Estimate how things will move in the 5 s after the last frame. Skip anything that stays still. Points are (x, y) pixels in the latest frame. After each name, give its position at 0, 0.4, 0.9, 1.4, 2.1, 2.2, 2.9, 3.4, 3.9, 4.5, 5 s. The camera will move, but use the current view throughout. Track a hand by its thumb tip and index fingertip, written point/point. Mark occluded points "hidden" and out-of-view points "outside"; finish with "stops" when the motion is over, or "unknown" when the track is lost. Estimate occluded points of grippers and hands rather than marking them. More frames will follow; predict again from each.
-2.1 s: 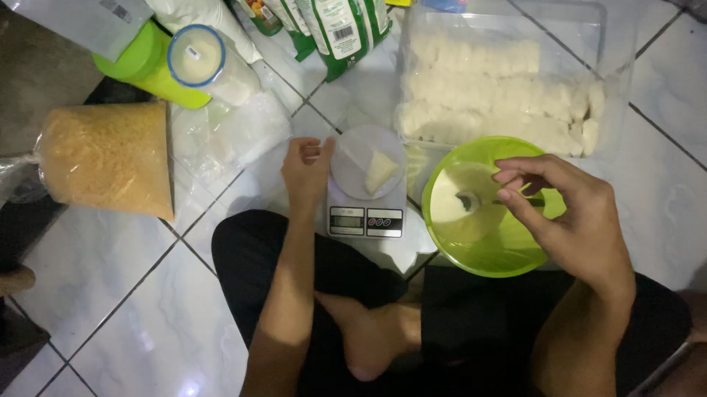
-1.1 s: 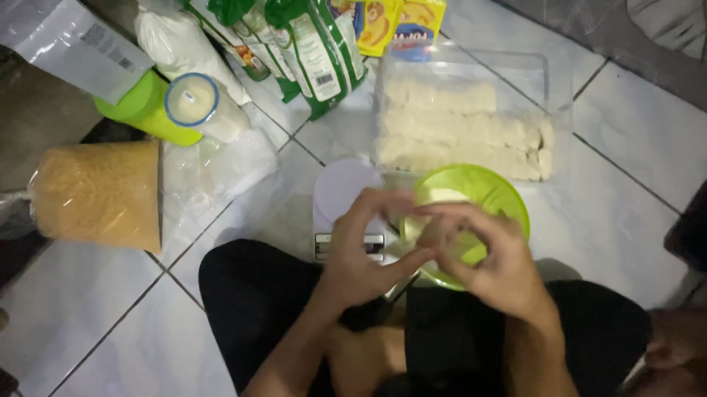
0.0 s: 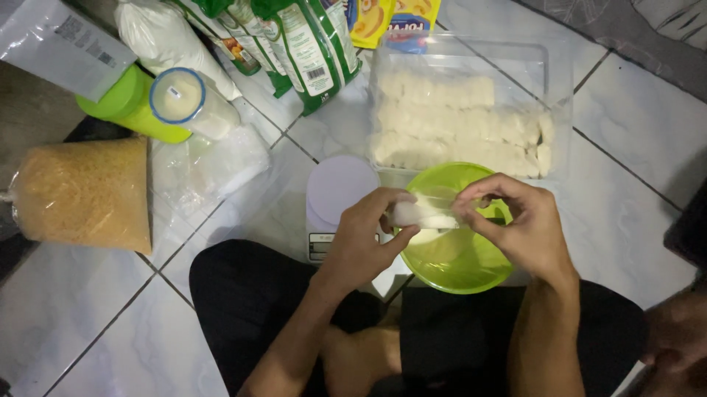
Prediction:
metal spoon: (456, 217) (456, 217) (456, 217) (456, 217) (456, 217) (456, 217) (457, 217) (511, 217) (560, 185) (560, 165) (515, 170)
small clear plastic bag of white powder: (424, 212) (424, 213) (411, 220) (426, 226) (412, 220) (412, 218) (404, 220) (407, 230) (430, 237) (436, 241) (445, 243)
left hand: (418, 226)/(411, 196) (413, 224)/(406, 196) (410, 232)/(401, 202) (437, 235)/(437, 222) (431, 234)/(428, 210) (431, 240)/(423, 214) (419, 235)/(415, 204) (426, 244)/(422, 227) (452, 257)/(446, 229) (469, 268)/(460, 238) (477, 264)/(439, 242)
right hand: (458, 218)/(458, 196) (454, 217)/(452, 202) (442, 212)/(435, 204) (419, 227)/(415, 216) (475, 201)/(470, 192) (467, 214)/(465, 211) (478, 215)/(477, 223) (563, 224)/(540, 216) (604, 178)/(584, 172) (582, 164)/(572, 162) (613, 329)/(531, 165)

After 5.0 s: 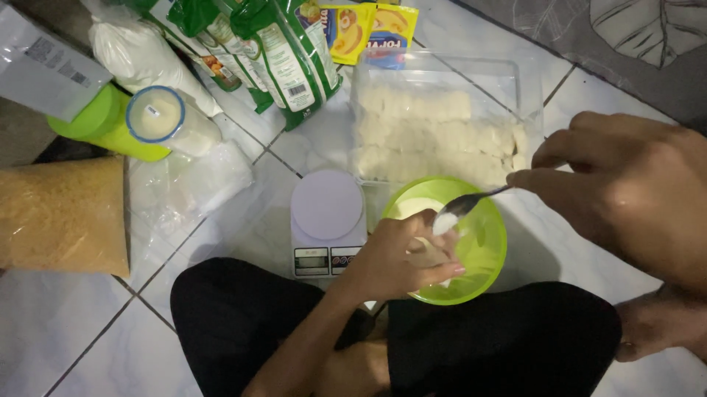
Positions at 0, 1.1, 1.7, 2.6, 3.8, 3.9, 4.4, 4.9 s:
metal spoon: (490, 193) (508, 193) (498, 206) (471, 213) (469, 216) (472, 215) (505, 205) (525, 191)
small clear plastic bag of white powder: (431, 254) (411, 254) (330, 206) (328, 209) (326, 204) (319, 204) (375, 243) (417, 244)
left hand: (462, 273)/(425, 252) (436, 267)/(434, 246) (336, 210)/(337, 217) (287, 192)/(267, 180) (312, 201)/(311, 200) (310, 198)/(312, 190) (363, 228)/(354, 226) (408, 232)/(394, 231)
right hand: (592, 332)/(509, 177) (533, 185)/(527, 176) (527, 204)/(522, 195) (505, 211)/(502, 205) (502, 212)/(500, 209) (504, 212)/(502, 207) (538, 204)/(532, 192) (567, 184)/(552, 170)

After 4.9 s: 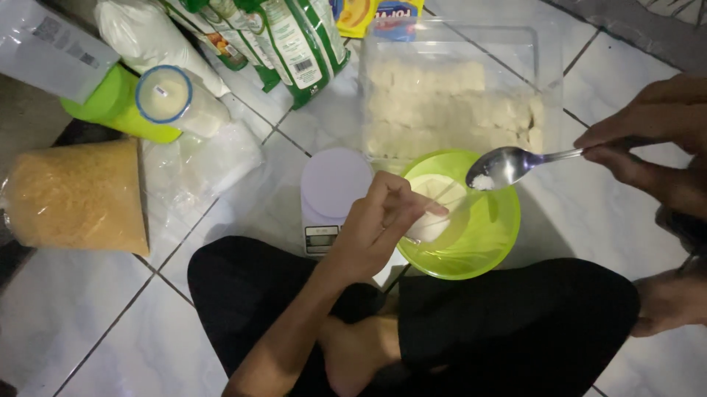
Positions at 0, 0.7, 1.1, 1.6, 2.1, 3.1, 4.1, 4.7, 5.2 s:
metal spoon: (544, 158) (506, 156) (549, 147) (479, 175) (481, 180) (465, 197) (439, 215) (445, 210) (449, 210)
small clear plastic bag of white powder: (429, 218) (431, 213) (354, 198) (340, 186) (337, 185) (337, 185) (337, 185) (337, 186) (335, 198)
left hand: (419, 206)/(405, 205) (429, 207)/(422, 187) (357, 184)/(351, 189) (327, 186)/(324, 176) (307, 179)/(289, 159) (293, 170)/(291, 170) (307, 173)/(290, 166) (322, 176)/(304, 160) (331, 190)/(311, 173)
right hand: (588, 154)/(573, 139) (597, 306)/(548, 138) (595, 160)/(578, 151) (490, 178)/(492, 173) (494, 184)/(494, 177) (482, 202)/(481, 202) (440, 221)/(447, 204) (442, 221)/(438, 191) (359, 227)/(346, 125)

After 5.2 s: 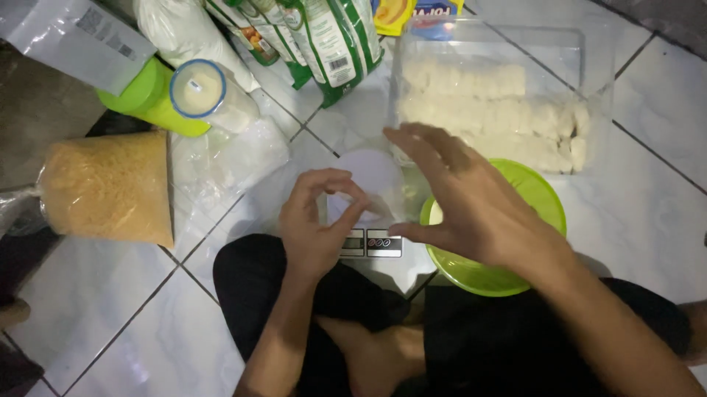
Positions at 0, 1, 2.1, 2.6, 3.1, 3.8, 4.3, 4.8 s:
small clear plastic bag of white powder: (370, 205) (549, 63) (533, 83) stops
small clear plastic bag of white powder: hidden hidden hidden hidden (242, 175) (480, 218) (478, 219) (463, 223)
left hand: (365, 196)/(346, 178) (296, 171)/(296, 171) (295, 182)/(279, 173) (249, 186)/(227, 162) (242, 175)/(242, 175) (456, 228)/(451, 226) (479, 223)/(460, 230) (472, 211)/(450, 188)
right hand: (393, 236)/(388, 130) (569, 57)/(562, 54) (549, 93)/(530, 74) (572, 114)/(576, 78) (567, 161)/(565, 144) (512, 224)/(506, 201) (495, 204)/(484, 203) (472, 219)/(463, 219)

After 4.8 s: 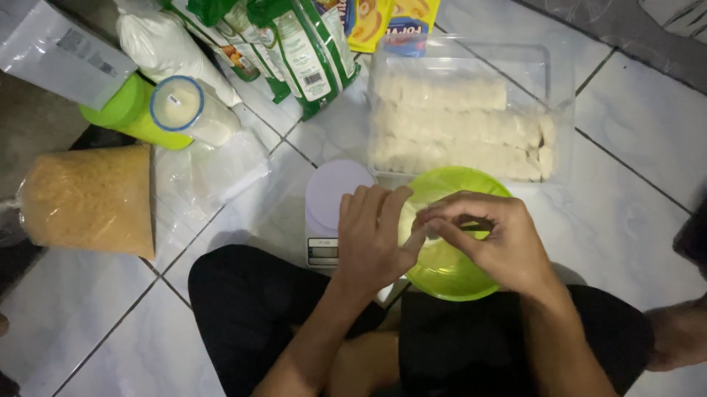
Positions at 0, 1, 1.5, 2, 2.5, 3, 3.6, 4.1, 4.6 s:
metal spoon: (470, 228) (470, 228) (470, 228) (443, 232) (453, 209) (441, 229) (460, 230) (524, 223) (487, 209)
small clear plastic bag of white powder: (421, 226) (415, 230) (410, 227) (370, 231) (366, 230) (364, 229) (375, 229) (398, 226) (422, 227)
left hand: (428, 214)/(408, 193) (402, 223)/(405, 201) (397, 225)/(400, 207) (389, 229)/(373, 207) (385, 229)/(371, 203) (382, 229)/(370, 200) (385, 235)/(377, 203) (395, 247)/(398, 207) (426, 242)/(427, 199)
right hand: (429, 223)/(421, 223) (421, 249)/(423, 220) (424, 259)/(428, 218) (468, 234)/(463, 240) (472, 216)/(477, 229) (451, 225)/(459, 236) (492, 234)/(455, 226) (571, 232)/(530, 217) (519, 223)/(494, 208)

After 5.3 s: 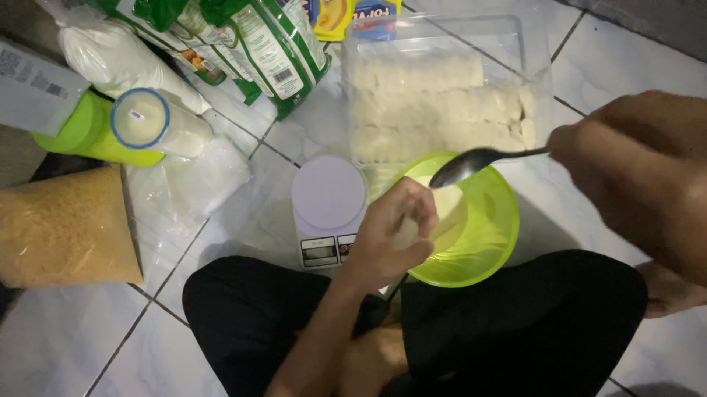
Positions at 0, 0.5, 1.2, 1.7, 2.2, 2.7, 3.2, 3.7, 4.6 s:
metal spoon: (503, 156) (468, 187) (439, 213) (483, 206) (532, 186) (473, 178) (498, 141) (475, 158) (463, 174)
small clear plastic bag of white powder: (407, 229) (373, 231) (356, 224) (380, 233) (398, 224) (417, 218) (386, 205) (326, 189) (318, 187)
left hand: (432, 240)/(429, 220) (389, 241)/(394, 213) (369, 241)/(379, 207) (388, 248)/(387, 220) (407, 243)/(396, 207) (429, 234)/(415, 195) (411, 220)/(404, 169) (325, 183)/(319, 187) (278, 187)/(240, 177)
right hand: (633, 257)/(564, 158) (458, 199)/(461, 210) (463, 207)/(462, 216) (525, 219)/(504, 197) (580, 180)/(584, 186) (614, 254)/(499, 158) (564, 141)/(547, 133) (489, 161)/(497, 159) (477, 178)/(482, 175)

